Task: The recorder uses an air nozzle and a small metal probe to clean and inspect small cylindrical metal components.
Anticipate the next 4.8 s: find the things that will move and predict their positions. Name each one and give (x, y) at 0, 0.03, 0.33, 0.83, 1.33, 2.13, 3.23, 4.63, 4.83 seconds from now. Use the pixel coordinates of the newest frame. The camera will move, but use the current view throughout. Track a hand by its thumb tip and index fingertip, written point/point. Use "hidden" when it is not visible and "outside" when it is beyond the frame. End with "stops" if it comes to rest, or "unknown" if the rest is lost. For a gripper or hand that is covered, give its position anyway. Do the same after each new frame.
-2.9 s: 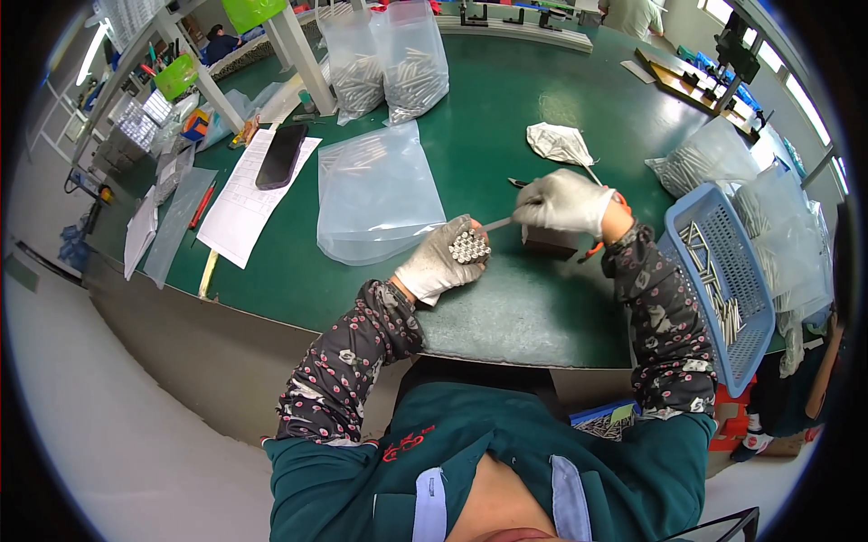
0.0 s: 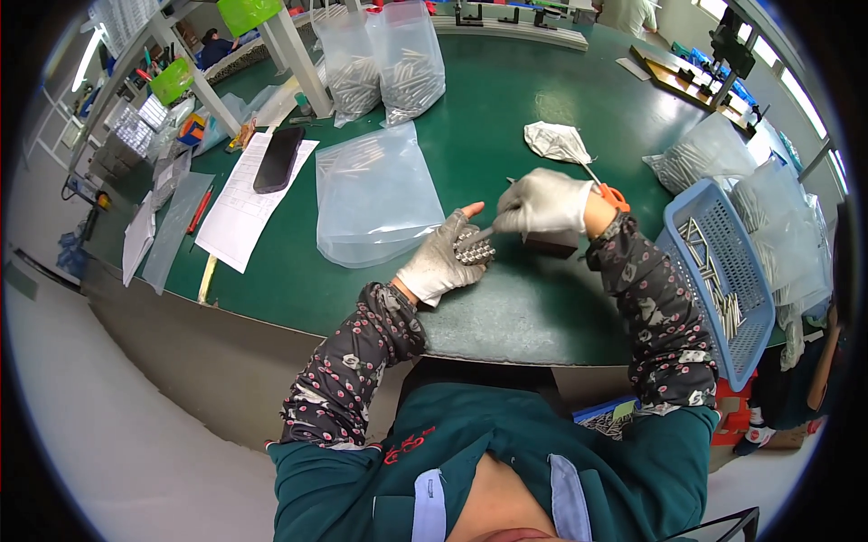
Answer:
thin metal file with red handle: (483, 234) (483, 239) (483, 239) hidden hidden hidden (519, 285) stops
brown sanding block: (551, 244) (551, 244) (551, 244) (551, 244) hidden hidden (543, 222) (496, 216) (479, 231)
left hand: (486, 275)/(486, 207) (486, 277)/(486, 208) (487, 276)/(484, 203) (482, 276)/(482, 204) (484, 276)/(485, 204) (493, 271)/(492, 206) (484, 272)/(489, 208) (492, 276)/(476, 190) (481, 271)/(466, 185)
right hand: (500, 224)/(506, 216) (495, 231)/(500, 223) (498, 233)/(502, 226) (493, 235)/(502, 228) (501, 238)/(507, 234) (506, 236)/(512, 234) (542, 249)/(557, 224) (502, 231)/(502, 212) (491, 248)/(481, 217)

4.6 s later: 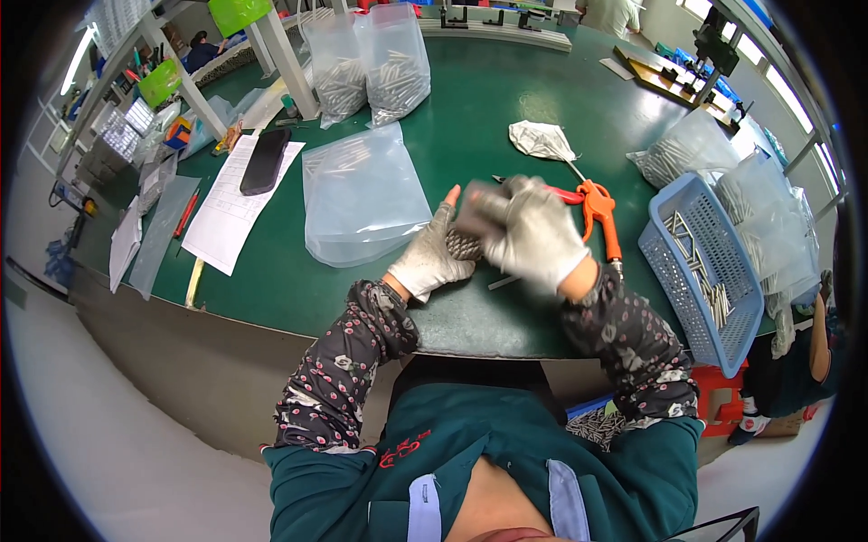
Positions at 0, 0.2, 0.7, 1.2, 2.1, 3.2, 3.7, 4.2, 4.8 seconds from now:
brown sanding block: (483, 211) (467, 227) (483, 209) (503, 210) (511, 210) (468, 236) (475, 219) (526, 214) (535, 217)
left hand: (480, 273)/(461, 189) (468, 269)/(452, 184) (476, 272)/(453, 186) (470, 269)/(457, 188) (475, 269)/(467, 196) (475, 264)/(445, 185) (482, 265)/(450, 179) (474, 275)/(463, 190) (478, 280)/(466, 215)
right hand: (488, 228)/(488, 208) (478, 244)/(467, 214) (493, 229)/(486, 206) (508, 226)/(510, 206) (523, 236)/(515, 194) (474, 257)/(465, 230) (486, 238)/(477, 213) (520, 239)/(525, 207) (470, 263)/(467, 227)

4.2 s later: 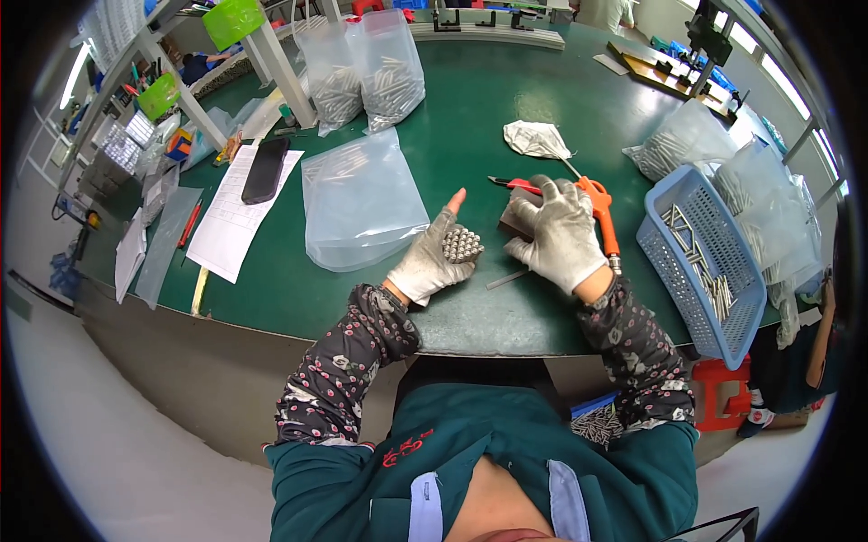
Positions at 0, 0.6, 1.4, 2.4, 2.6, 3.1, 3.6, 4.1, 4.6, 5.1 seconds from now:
bundle of small metal cylinders: (461, 245) (465, 250) (464, 245) hidden hidden (466, 246) (439, 232) (441, 231) (463, 232) (450, 230)
brown sanding block: (523, 213) (533, 216) (533, 216) (474, 251) (470, 236) (522, 209) (541, 214) stops
left hand: (474, 275)/(461, 192) (478, 280)/(465, 216) (484, 272)/(472, 228) (474, 265)/(468, 237) (471, 267)/(466, 232) (475, 269)/(470, 236) (452, 231)/(442, 211) (449, 237)/(451, 207) (486, 247)/(481, 218) (475, 242)/(466, 209)
right hand: (518, 237)/(522, 206) (470, 263)/(466, 228) (464, 257)/(464, 224) (483, 259)/(479, 227) (472, 247)/(471, 228) (516, 227)/(520, 204) (448, 262)/(467, 210) (454, 262)/(456, 223) (477, 253)/(473, 207) (453, 268)/(461, 205)

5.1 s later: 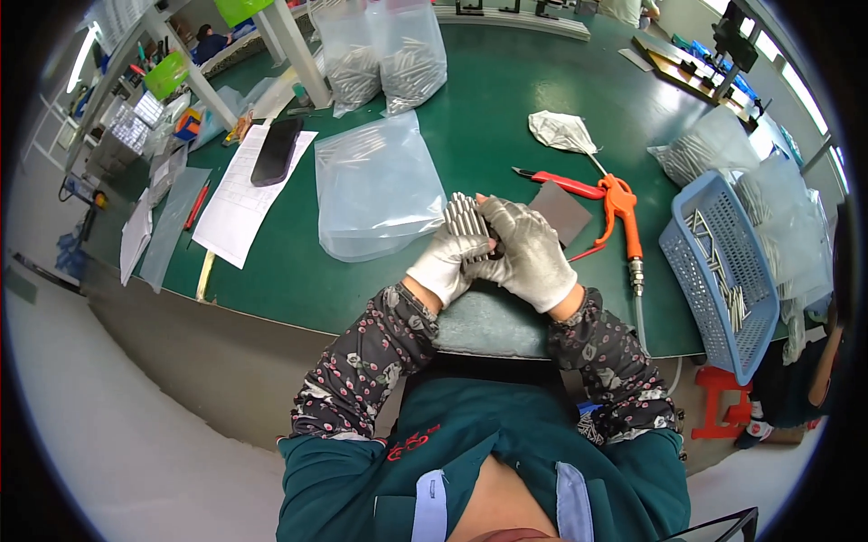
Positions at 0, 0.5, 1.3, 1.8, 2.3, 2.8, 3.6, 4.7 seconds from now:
brown sanding block: (562, 211) (562, 211) (543, 196) (511, 211) (509, 204) (520, 190) (521, 220) (546, 173)
left hand: (492, 238)/(484, 202) (484, 241)/(486, 219) (491, 258)/(487, 219) (489, 264)/(489, 220) (492, 257)/(486, 209) (490, 258)/(488, 219) (497, 256)/(492, 219) (495, 258)/(488, 213)
right hand: (469, 265)/(481, 199) (472, 261)/(477, 200) (534, 234)/(545, 189) (507, 255)/(517, 191) (515, 238)/(508, 198) (527, 226)/(524, 179) (556, 196)/(569, 173) (537, 200)/(534, 157)

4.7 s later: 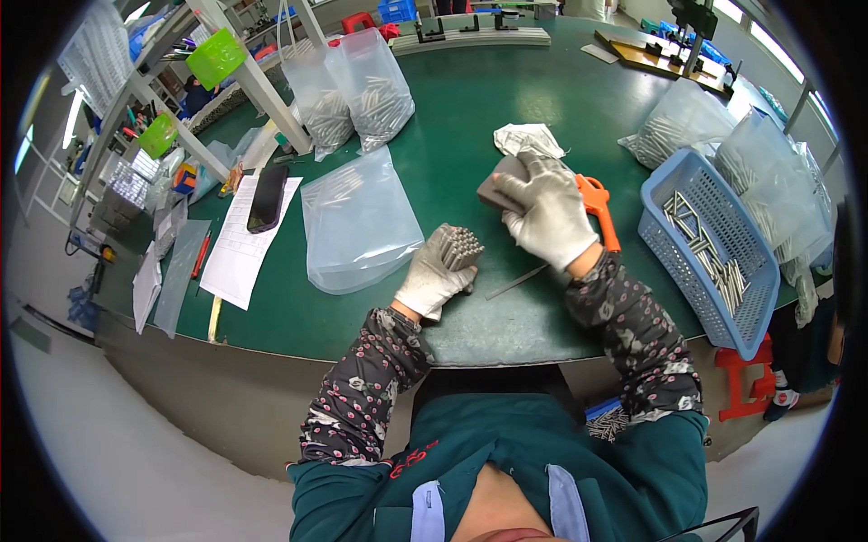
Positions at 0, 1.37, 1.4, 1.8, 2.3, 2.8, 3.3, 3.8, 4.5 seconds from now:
bundle of small metal cylinders: (460, 248) (449, 251) (449, 250) (456, 254) (461, 254) (469, 263) stops
brown sanding block: (507, 186) (485, 225) (503, 210) (532, 209) stops
orange air blow gun: (594, 198) (594, 198) (594, 198) (589, 202) (620, 172) (619, 323) (602, 329) (596, 327) (598, 318)
left hand: (477, 274)/(466, 232) (470, 276)/(458, 239) (469, 275)/(457, 239) (470, 277)/(464, 245) (473, 275)/(467, 241) (477, 282)/(475, 248) stops
right hand: (504, 212)/(494, 172) (497, 244)/(489, 202) (501, 243)/(493, 201) (589, 223)/(610, 213) (614, 238)/(614, 208) (603, 363)/(601, 354) (598, 364)/(607, 343) (594, 358)/(600, 332) (592, 356)/(599, 333)

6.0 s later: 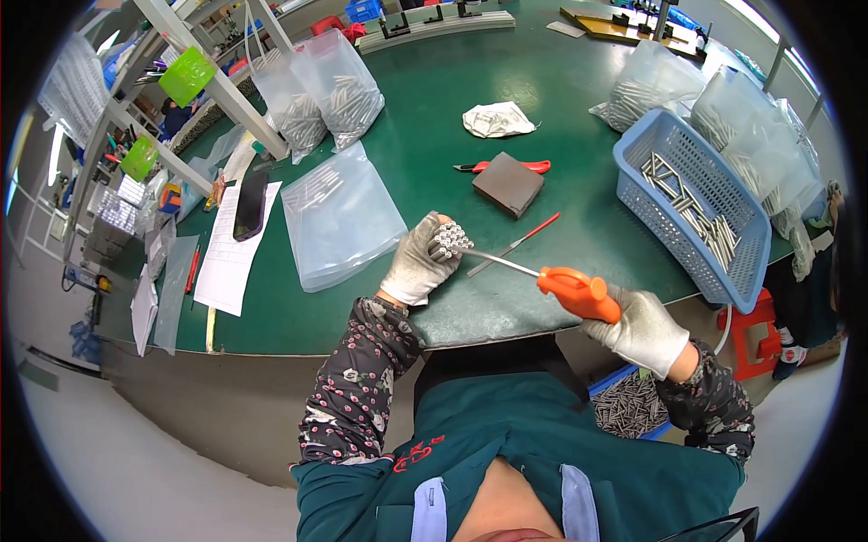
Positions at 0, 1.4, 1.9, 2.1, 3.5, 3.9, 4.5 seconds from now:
orange air blow gun: (579, 293) (587, 276) (582, 275) (581, 263) (578, 182) stops
left hand: (461, 258)/(454, 229) (459, 260)/(452, 228) (457, 260)/(450, 229) (460, 258)/(450, 228) (473, 267)/(456, 223) (470, 259)/(455, 213) (462, 253)/(447, 205)
right hand: (584, 324)/(590, 302) (590, 311)/(594, 289) (588, 310)/(591, 288) (583, 305)/(587, 284) (449, 249)/(453, 220) (452, 249)/(453, 220) (453, 244)/(457, 212)

